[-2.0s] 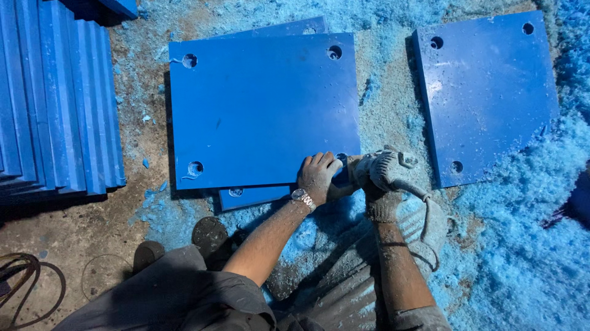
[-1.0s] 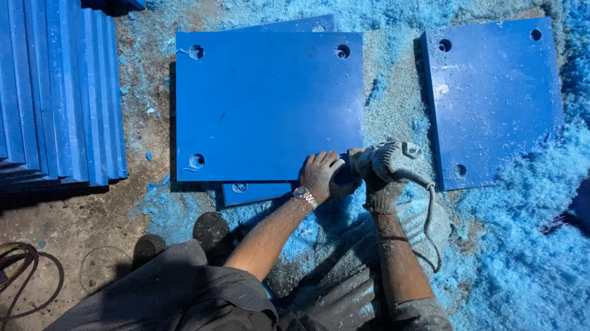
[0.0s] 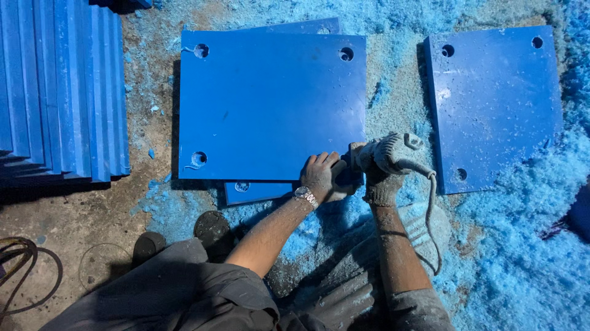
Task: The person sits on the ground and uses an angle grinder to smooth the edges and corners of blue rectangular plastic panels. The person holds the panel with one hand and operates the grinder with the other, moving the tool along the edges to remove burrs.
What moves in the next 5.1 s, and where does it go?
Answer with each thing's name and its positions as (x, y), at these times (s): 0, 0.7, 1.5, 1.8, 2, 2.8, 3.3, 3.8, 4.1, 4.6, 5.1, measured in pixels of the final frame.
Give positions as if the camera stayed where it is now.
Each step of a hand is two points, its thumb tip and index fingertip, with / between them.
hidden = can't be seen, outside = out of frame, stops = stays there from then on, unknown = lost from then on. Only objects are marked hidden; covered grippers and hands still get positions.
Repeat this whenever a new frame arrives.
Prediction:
grey corded power grinder: (383, 154) (385, 149) (387, 144) (387, 142) (387, 141) (387, 136) (390, 131) (391, 126) (392, 123) (392, 119) (395, 116)
left hand: (343, 198)/(336, 157) (343, 195)/(334, 158) (346, 195)/(338, 169) (346, 196)/(339, 170) (347, 196)/(341, 169) (350, 198)/(344, 170) (353, 195)/(347, 166) (354, 193)/(347, 166) (354, 192)/(346, 167) stops
right hand: (370, 158)/(379, 154) (366, 152)/(378, 143) (367, 146)/(376, 139) (368, 144)/(378, 138) (368, 143)/(378, 138) (370, 140)/(382, 134) (371, 134)/(385, 128) (370, 129)/(383, 123) (372, 126)/(386, 122) (371, 124)/(386, 120) (374, 119)/(389, 115)

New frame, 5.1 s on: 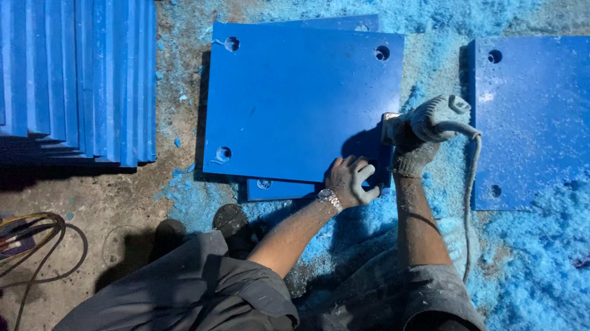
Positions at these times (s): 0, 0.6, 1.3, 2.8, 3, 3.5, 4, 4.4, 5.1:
grey corded power grinder: (425, 120) (428, 116) (431, 110) (431, 94) (432, 92) (432, 88) (434, 82) (423, 114) (411, 163)
blue plastic panel with four holes: (303, 105) (304, 106) (306, 106) (304, 107) (305, 107) (305, 109) (305, 108) (298, 129) (294, 165)
left hand: (376, 192)/(369, 173) (376, 194)/(370, 173) (377, 195)/(370, 175) (378, 200)/(372, 181) (375, 202)/(371, 181) (377, 199)/(371, 181) (375, 198)/(372, 177) (371, 220)/(365, 201) (357, 155)/(355, 109)
right hand: (401, 123)/(418, 120) (403, 118)/(421, 114) (402, 111)/(421, 108) (403, 100)/(421, 96) (404, 99)/(423, 94) (406, 94)/(424, 89) (406, 91)/(421, 88) (402, 116)/(414, 112) (394, 167)/(405, 161)

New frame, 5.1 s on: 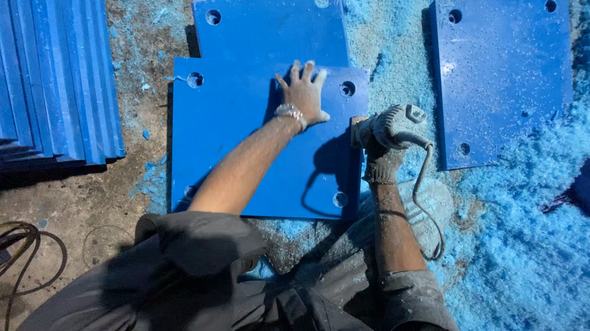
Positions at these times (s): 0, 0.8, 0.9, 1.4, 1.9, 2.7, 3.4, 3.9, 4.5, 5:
grey corded power grinder: (387, 128) (390, 128) (390, 128) (392, 122) (393, 118) (393, 110) (396, 104) (398, 99) (399, 91) (399, 86)
left hand: (332, 124)/(326, 76) (336, 122)/(335, 63) stops
right hand: (371, 133)/(381, 127) (371, 132)/(382, 125) (373, 131)/(382, 127) (372, 126)/(379, 125) (373, 122)/(384, 114) (372, 116)/(382, 112) (371, 108)/(385, 101) (373, 104)/(388, 96) (373, 98)/(389, 91) (375, 94)/(384, 94)

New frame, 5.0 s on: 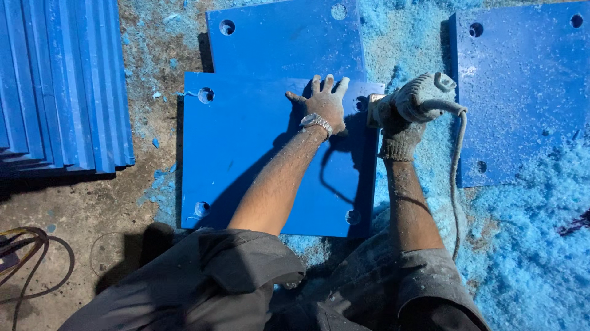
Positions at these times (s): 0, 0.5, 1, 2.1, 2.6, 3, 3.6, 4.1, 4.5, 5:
grey corded power grinder: (411, 100) (413, 94) (414, 88) (417, 75) (419, 69) (417, 64) (422, 69) (420, 80) (418, 61) (469, 126)
left hand: (345, 134)/(347, 79) (344, 133)/(347, 80) (343, 131)/(348, 81) (348, 133)/(348, 80) (348, 133)/(348, 80) (348, 137)/(347, 81) (347, 133)/(349, 81) (345, 132)/(348, 81) (349, 140)/(347, 82) (371, 144)/(359, 112)
right hand: (386, 108)/(395, 107) (387, 103)/(403, 99) (391, 98)/(401, 96) (389, 84)/(409, 78) (389, 78)/(411, 72) (388, 75)/(414, 67) (389, 80)/(406, 75) (393, 87)/(408, 83) (395, 68)/(408, 65) (456, 129)/(473, 104)

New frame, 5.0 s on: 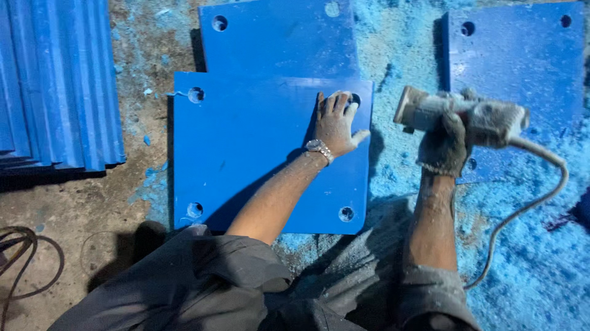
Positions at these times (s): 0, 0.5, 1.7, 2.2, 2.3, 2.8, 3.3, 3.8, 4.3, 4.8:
grey corded power grinder: (461, 117) (466, 168) (393, 180) (390, 180) (390, 181) (395, 183) (395, 181) (395, 177) stops
blue plastic panel with four holes: (272, 154) (275, 141) (287, 111) (291, 107) stops
left hand: (364, 136)/(353, 104) (369, 162)/(371, 124) (350, 207)/(350, 167) (355, 199)/(356, 171) (347, 190)/(358, 169) (346, 194)/(360, 173) (349, 194)/(361, 170) (343, 192)/(347, 167) (361, 197)/(349, 169) (347, 196)/(350, 169)
right hand: (448, 120)/(465, 94) (463, 171)/(477, 149) (382, 185)/(389, 183) (375, 186)/(381, 184) (373, 187)/(378, 185) (376, 186)/(382, 183) (376, 184)/(383, 180) (375, 183)/(383, 179) (376, 182)/(384, 176) (376, 179)/(385, 173)

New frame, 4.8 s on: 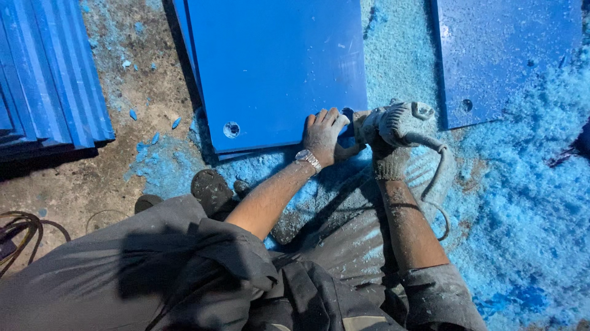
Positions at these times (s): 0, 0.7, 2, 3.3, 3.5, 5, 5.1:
grey corded power grinder: (393, 124) (391, 125) (389, 115) (390, 101) (389, 99) (392, 83) (391, 81)
left hand: (344, 150)/(345, 122) (352, 150)/(344, 127) (346, 165)/(336, 124) (350, 162)/(345, 135) (354, 161)/(346, 134) (359, 162)/(346, 138) (360, 162)/(347, 138)
right hand: (372, 133)/(381, 126) (372, 130)/(383, 122) (370, 115)/(384, 111) (368, 106)/(378, 101) (368, 104)/(378, 100) (370, 88)/(382, 85) (370, 87)/(382, 85)

